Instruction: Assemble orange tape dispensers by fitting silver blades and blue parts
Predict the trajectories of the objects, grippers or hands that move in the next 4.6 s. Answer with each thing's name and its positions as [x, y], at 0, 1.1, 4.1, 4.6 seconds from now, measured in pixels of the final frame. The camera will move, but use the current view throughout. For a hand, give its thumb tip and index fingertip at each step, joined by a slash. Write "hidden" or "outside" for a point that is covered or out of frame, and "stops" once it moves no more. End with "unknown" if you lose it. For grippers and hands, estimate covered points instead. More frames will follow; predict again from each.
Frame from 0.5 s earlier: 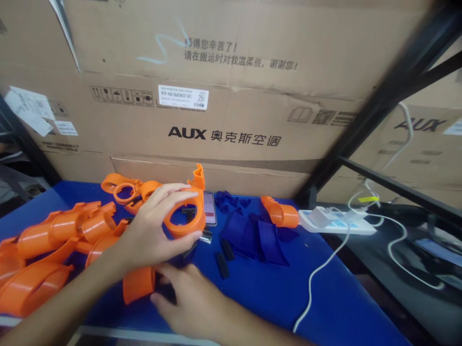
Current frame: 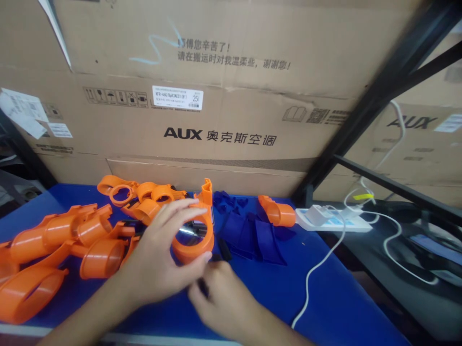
orange tape dispenser body: [196, 231] [217, 244] hidden [186, 258]
left hand: [200, 247]/[206, 212] [214, 210]/[215, 205] unknown
right hand: [191, 273]/[186, 280] [217, 201]/[211, 206] [213, 235]/[211, 236] [213, 227]/[208, 226]

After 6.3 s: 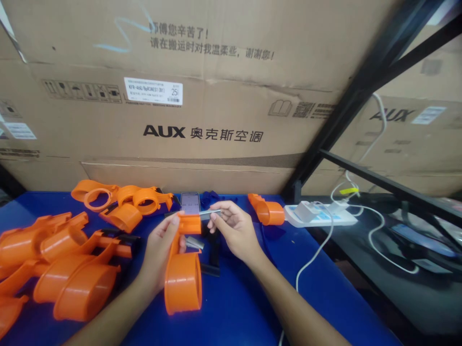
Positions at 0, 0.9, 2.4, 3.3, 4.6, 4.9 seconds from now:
orange tape dispenser body: [183, 272] [186, 272] [182, 262] [191, 268] [180, 259] [180, 260]
silver blade: [209, 212] [200, 218] [189, 210] [192, 214] hidden hidden
black plastic strip: hidden hidden [215, 220] [205, 220] [182, 212] [185, 213]
left hand: [179, 216]/[185, 213] [185, 218]/[190, 215] [185, 219]/[189, 221] [192, 225]/[193, 220] [178, 216]/[187, 220] [182, 218]/[187, 223]
right hand: [211, 213]/[213, 208] [203, 220]/[198, 213] [208, 219]/[204, 209] [200, 225]/[203, 212] [218, 211]/[215, 200] [212, 219]/[216, 206]

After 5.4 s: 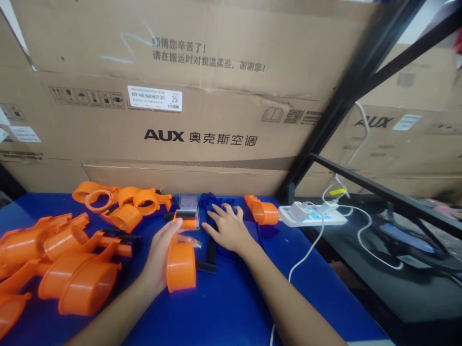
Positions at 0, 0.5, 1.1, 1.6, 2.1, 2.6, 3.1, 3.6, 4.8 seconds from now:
orange tape dispenser body: [180, 259] [180, 261] [182, 262] [185, 268] [186, 269] [184, 266] [182, 262] [184, 266] [186, 265]
black plastic strip: [186, 214] [186, 217] [188, 217] [193, 220] [194, 222] [189, 218] [185, 215] [182, 218] [180, 216]
small blue clip: hidden hidden hidden hidden hidden [204, 217] [202, 222] [196, 225] [193, 221]
left hand: [183, 220]/[187, 222] [183, 219]/[186, 225] [185, 221]/[185, 226] [189, 225]/[192, 227] [190, 226]/[192, 229] [186, 222]/[189, 224] [181, 220]/[184, 223] [188, 224]/[184, 218] [185, 221]/[178, 208]
right hand: [205, 222]/[208, 211] [210, 221]/[213, 219] [210, 221]/[214, 221] [212, 221]/[214, 215] [212, 223]/[208, 219] [209, 216]/[207, 212] [204, 219]/[206, 215] [195, 227]/[202, 229] [198, 227]/[196, 228]

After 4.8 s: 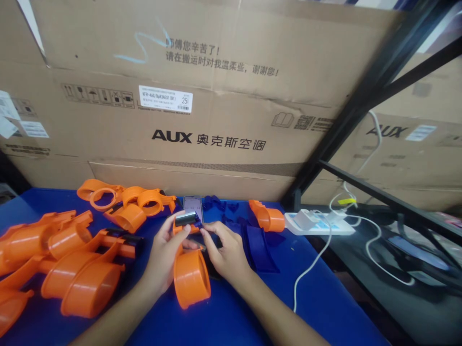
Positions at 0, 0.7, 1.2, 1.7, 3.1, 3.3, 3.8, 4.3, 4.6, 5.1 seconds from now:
orange tape dispenser body: [191, 270] [187, 283] [196, 276] [192, 286] [193, 264] [192, 265] [194, 269] [195, 270] [196, 281] [196, 275]
small blue clip: [199, 225] [206, 228] [204, 228] [200, 232] [181, 218] [180, 219] [187, 223] [189, 224] [193, 229] [186, 226]
curved translucent blue plate: hidden hidden hidden hidden [234, 247] [234, 247] [235, 242] [233, 233] [224, 229] [219, 225]
left hand: [191, 225]/[183, 210] [199, 230]/[190, 214] [201, 233]/[205, 228] [202, 236]/[203, 233] [182, 219]/[194, 223] [183, 218]/[196, 221] [186, 222]/[196, 226] [188, 223]/[197, 231] [194, 228]/[204, 229] [189, 223]/[202, 223]
right hand: [204, 231]/[201, 232] [209, 223]/[203, 210] [209, 224]/[211, 213] [201, 232]/[212, 226] [231, 231]/[225, 218] [230, 230]/[225, 218] [230, 226]/[227, 212] [232, 214]/[227, 206] [220, 217]/[220, 208] [211, 225]/[207, 205]

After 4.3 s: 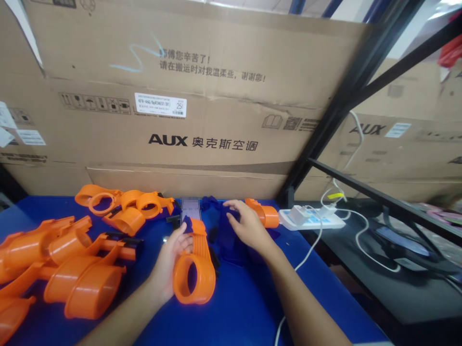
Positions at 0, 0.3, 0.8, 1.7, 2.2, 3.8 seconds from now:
orange tape dispenser body: [195, 268] [197, 278] [198, 271] [209, 246] [192, 228] [199, 242]
curved translucent blue plate: [230, 231] [221, 227] [216, 223] [199, 222] hidden [187, 224]
left hand: [187, 223]/[196, 231] [192, 228]/[202, 229] [187, 223]/[199, 222] [185, 225]/[180, 219] [194, 232]/[177, 214] [179, 220]/[180, 224]
right hand: [229, 213]/[223, 206] [216, 215]/[216, 207] [208, 224]/[204, 205] [207, 230]/[202, 215] [204, 247]/[199, 219] [210, 219]/[194, 222]

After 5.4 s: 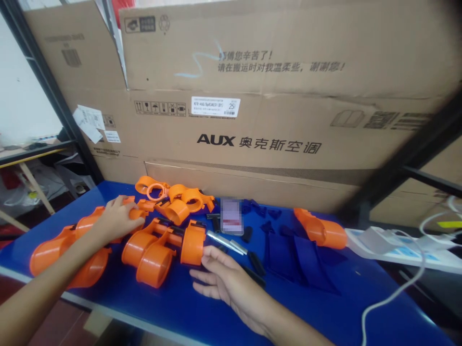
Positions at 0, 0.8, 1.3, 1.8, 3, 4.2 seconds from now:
orange tape dispenser body: [124, 213] [123, 189] [180, 210] [238, 236] [194, 274] [202, 253]
orange tape dispenser body: hidden [143, 184] [210, 195] [267, 218] [268, 273] [248, 277]
left hand: [141, 217]/[139, 208] [126, 179]/[126, 178] [176, 199]/[186, 193] [232, 227]/[244, 218] [201, 279]/[209, 269] [256, 234]/[261, 243]
right hand: [202, 254]/[196, 253] [198, 271]/[192, 254] [213, 271]/[210, 252] [252, 250]/[251, 225] [275, 229]/[268, 220] [264, 223]/[251, 216]

